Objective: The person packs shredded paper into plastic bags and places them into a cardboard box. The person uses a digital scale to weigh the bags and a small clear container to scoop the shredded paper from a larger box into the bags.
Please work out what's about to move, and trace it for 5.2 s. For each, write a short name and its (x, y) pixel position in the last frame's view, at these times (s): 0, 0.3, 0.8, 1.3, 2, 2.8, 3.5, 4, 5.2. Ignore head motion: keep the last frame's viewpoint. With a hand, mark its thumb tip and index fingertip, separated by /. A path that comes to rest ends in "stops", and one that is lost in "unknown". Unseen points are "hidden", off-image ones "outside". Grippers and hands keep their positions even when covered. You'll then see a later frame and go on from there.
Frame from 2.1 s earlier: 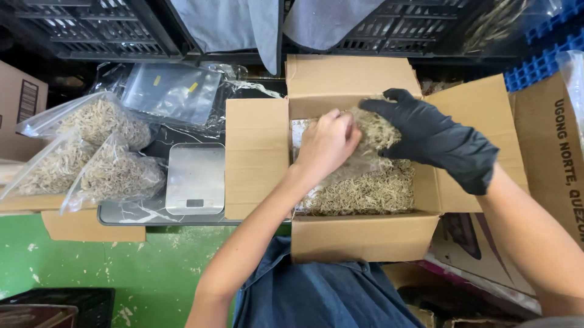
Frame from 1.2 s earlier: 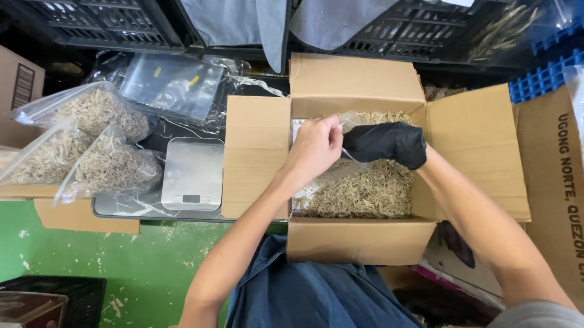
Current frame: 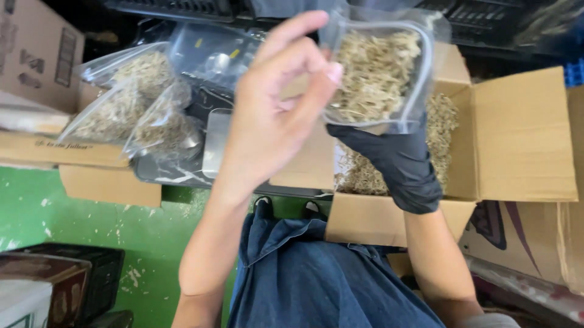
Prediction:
clear zip bag of shredded material: (376, 75) (235, 95) (218, 112) (213, 114) stops
small handful of shredded material: hidden hidden hidden hidden hidden (386, 139) (380, 139) hidden (411, 142)
left hand: (339, 72)/(333, 91) (194, 98)/(196, 114) (190, 110)/(189, 123) (183, 116)/(187, 135) (213, 125)/(207, 152) (298, 144)/(299, 165) (287, 146)/(287, 164) (290, 147)/(291, 166) (295, 152)/(295, 168)
right hand: (419, 122)/(400, 96) (224, 140)/(238, 82) (204, 152)/(226, 84) (203, 151)/(222, 84) (373, 120)/(386, 103) (388, 134)/(388, 121) (410, 132)/(388, 124) (348, 146)/(367, 123) (415, 139)/(415, 122)

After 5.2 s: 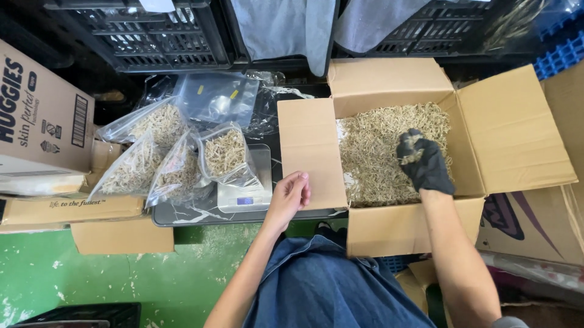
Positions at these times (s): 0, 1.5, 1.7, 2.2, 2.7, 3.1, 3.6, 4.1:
small handful of shredded material: (411, 150) hidden hidden (221, 124) (216, 143) hidden hidden hidden
left hand: (306, 176)/(309, 191) (287, 183)/(294, 194) (278, 181)/(298, 176) (252, 190)/(272, 182) (249, 193)/(265, 189) (248, 194)/(263, 191) stops
right hand: (414, 147)/(411, 131) (406, 113)/(405, 139) (384, 91)/(389, 128) (192, 88)/(211, 120) (191, 104)/(190, 120) (191, 111)/(191, 121) (198, 126)/(180, 106) (196, 133)/(170, 120)

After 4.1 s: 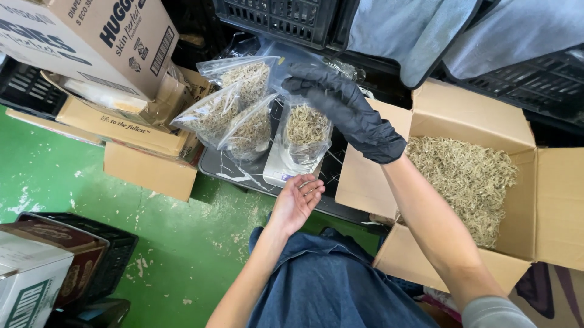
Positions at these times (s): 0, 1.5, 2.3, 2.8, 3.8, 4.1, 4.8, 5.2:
clear zip bag of shredded material: (306, 131) (306, 131) (306, 131) (306, 131) (306, 131) (306, 131) (306, 140) (304, 151)
pinch of shredded material: hidden hidden (427, 148) (307, 122) hidden hidden hidden hidden
left hand: (302, 176)/(313, 177) (362, 205)/(367, 214) (338, 179)/(362, 187) (312, 181)/(339, 186) (339, 195)/(362, 208) (329, 188)/(333, 208) (297, 134)/(286, 150) (289, 131)/(293, 146)
right hand: (311, 95)/(293, 73) (397, 184)/(394, 163) (435, 152)/(431, 131) (312, 130)/(303, 110) (420, 156)/(417, 153) (373, 133)/(373, 123) (309, 125)/(313, 117) (306, 125)/(304, 125)

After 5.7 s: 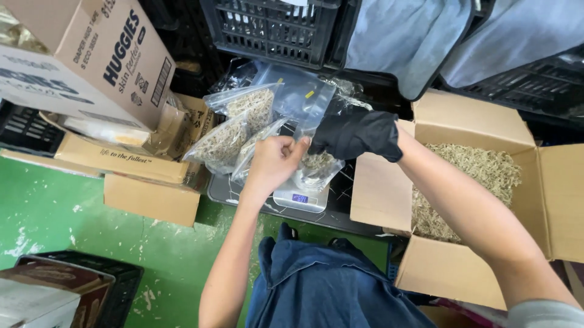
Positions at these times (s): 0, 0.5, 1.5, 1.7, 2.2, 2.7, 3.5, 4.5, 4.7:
clear zip bag of shredded material: (316, 164) (314, 154) (345, 149) (342, 150) (357, 146) (358, 157) (370, 166) (361, 177) (364, 176)
left hand: (304, 146)/(298, 166) (286, 135)/(302, 112) (334, 120)/(342, 120) (332, 119)/(340, 120) (316, 107)/(334, 111) (312, 110)/(327, 118) (381, 151)/(347, 125) (336, 140)/(344, 137) (351, 148)/(350, 139)
right hand: (327, 131)/(320, 121) (323, 163)/(345, 102) (376, 109)/(385, 98) (375, 140)/(386, 102) (385, 142)/(397, 153) (388, 141)/(388, 154) (406, 141)/(398, 136) (402, 145)/(382, 156) (415, 150)/(394, 156)

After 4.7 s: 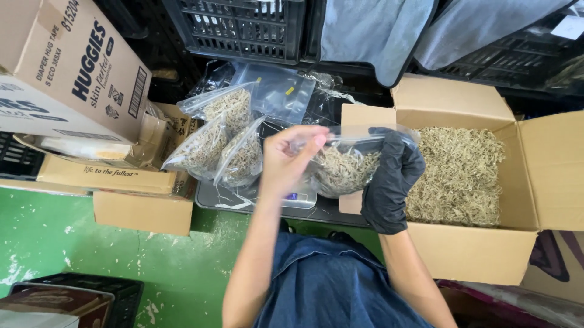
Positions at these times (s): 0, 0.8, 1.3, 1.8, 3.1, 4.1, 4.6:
clear zip bag of shredded material: (345, 166) (331, 187) (304, 209) (288, 220) (209, 199) (206, 194) (206, 194)
empty clear zip bag: hidden hidden hidden hidden hidden (278, 87) (314, 77)
sealed zip bag of shredded material: (241, 158) (241, 158) (241, 158) (241, 158) (239, 160) (244, 144) (244, 144)
left hand: (329, 139)/(328, 131) (327, 165)/(326, 170) (298, 194)/(297, 197) (263, 236)/(266, 248) (222, 216)/(189, 193) (250, 238)/(199, 236) (305, 186)/(281, 163)
right hand: (394, 135)/(374, 144) (328, 160)/(336, 158) (306, 179)/(300, 181) (307, 181)/(296, 192) (252, 159)/(229, 145) (292, 113)/(289, 110) (374, 64)/(366, 54)

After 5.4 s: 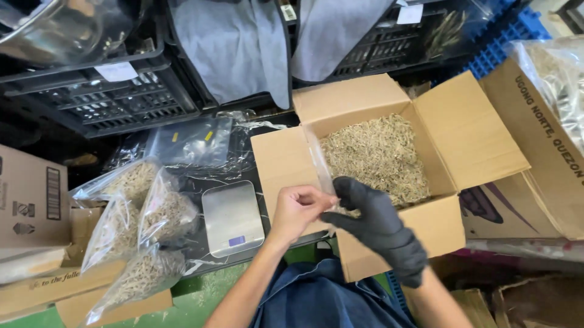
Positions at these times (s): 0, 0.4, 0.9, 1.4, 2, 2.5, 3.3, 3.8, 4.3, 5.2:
empty clear zip bag: (318, 169) (325, 171) (344, 171) (388, 164) (419, 192) (389, 184) (344, 139) (293, 269) (328, 270) (335, 226)
left hand: (337, 200)/(334, 197) (350, 205)/(335, 212) (353, 189)/(343, 203) (390, 218)/(389, 219) (415, 224)/(406, 230) (334, 161)/(334, 162) (239, 121)/(240, 129) (362, 271)/(369, 204) (347, 251)/(304, 208) (335, 254)/(248, 233)
right hand: (327, 218)/(332, 189) (340, 209)/(339, 203) (368, 194)/(368, 177) (367, 196)/(350, 169) (385, 155)/(397, 153) (370, 193)/(380, 169) (394, 186)/(380, 161) (354, 242)/(339, 229) (317, 181)/(304, 164) (347, 215)/(343, 215)

